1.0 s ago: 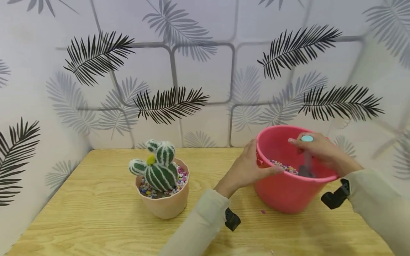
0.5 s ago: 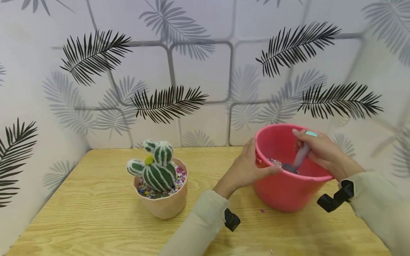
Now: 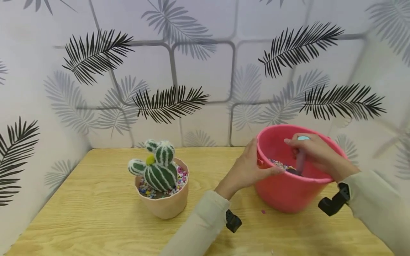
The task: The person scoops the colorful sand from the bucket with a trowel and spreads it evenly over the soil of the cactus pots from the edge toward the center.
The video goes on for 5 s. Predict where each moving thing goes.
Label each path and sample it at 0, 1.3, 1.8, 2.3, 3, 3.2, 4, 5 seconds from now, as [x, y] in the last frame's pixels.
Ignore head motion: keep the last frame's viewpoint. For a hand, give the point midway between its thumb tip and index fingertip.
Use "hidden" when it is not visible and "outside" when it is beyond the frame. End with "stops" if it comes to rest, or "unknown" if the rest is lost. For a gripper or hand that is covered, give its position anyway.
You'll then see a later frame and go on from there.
light blue trowel: [300, 166] [300, 147] [304, 142] [306, 141] [290, 140] [283, 141] [252, 150] [226, 163]
left hand: [269, 151] [268, 151] [268, 150] [260, 150] [237, 151] [231, 152] [210, 168] [156, 191]
right hand: [285, 142] [331, 126] [341, 126] [347, 128] [335, 130] [327, 130] [291, 134] [264, 142]

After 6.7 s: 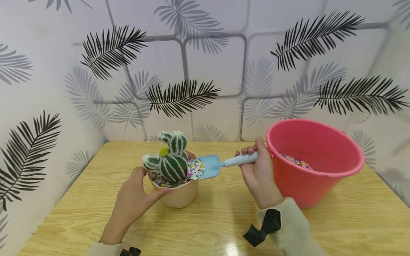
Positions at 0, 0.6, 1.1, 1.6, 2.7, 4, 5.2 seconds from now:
light blue trowel: [222, 164] [214, 157] [218, 148] [211, 153] [212, 149] [230, 151] [277, 150]
left hand: [166, 175] [166, 169] [167, 170] [169, 173] [172, 171] [170, 168] [195, 197]
right hand: [253, 140] [232, 131] [230, 121] [221, 125] [225, 124] [255, 130] [312, 122]

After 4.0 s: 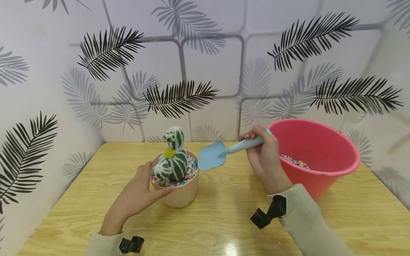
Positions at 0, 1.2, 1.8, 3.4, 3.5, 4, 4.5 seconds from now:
light blue trowel: [228, 151] [275, 149] [311, 139] [326, 149] [327, 150] [316, 155] [302, 158]
left hand: [168, 169] [194, 197] [229, 174] [274, 144] [276, 145] stops
right hand: [252, 130] [308, 122] [352, 114] [324, 118] [317, 120] [294, 138] [287, 133]

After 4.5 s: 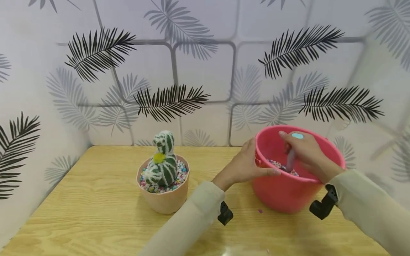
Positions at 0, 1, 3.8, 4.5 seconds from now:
light blue trowel: [290, 164] [294, 155] [297, 141] [278, 142]
left hand: [267, 151] [265, 153] [241, 150] [225, 158]
right hand: [277, 139] [322, 128] [338, 132] [321, 131]

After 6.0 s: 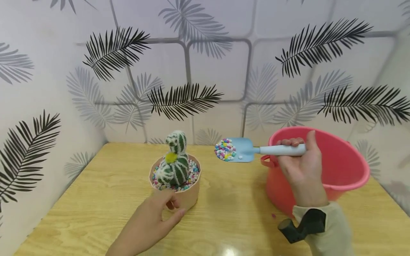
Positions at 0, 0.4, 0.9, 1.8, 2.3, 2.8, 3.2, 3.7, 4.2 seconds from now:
light blue trowel: [257, 150] [251, 153] [239, 159] [225, 172] [225, 173] [221, 169] [217, 163] [219, 158] [213, 163]
left hand: [187, 202] [166, 190] [158, 167] [168, 168] [168, 169] [165, 171] [166, 172] stops
right hand: [300, 135] [294, 135] [285, 141] [264, 151] [263, 152] [251, 147] [238, 137] [236, 130] [229, 133]

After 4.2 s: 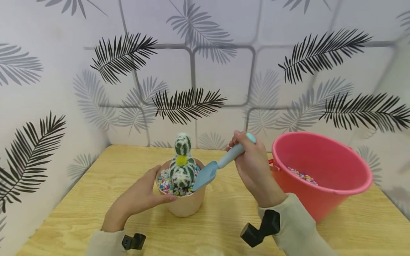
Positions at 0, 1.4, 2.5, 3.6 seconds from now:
light blue trowel: [219, 165] [268, 150] [326, 149] hidden
right hand: [234, 136] [307, 123] [364, 125] unknown

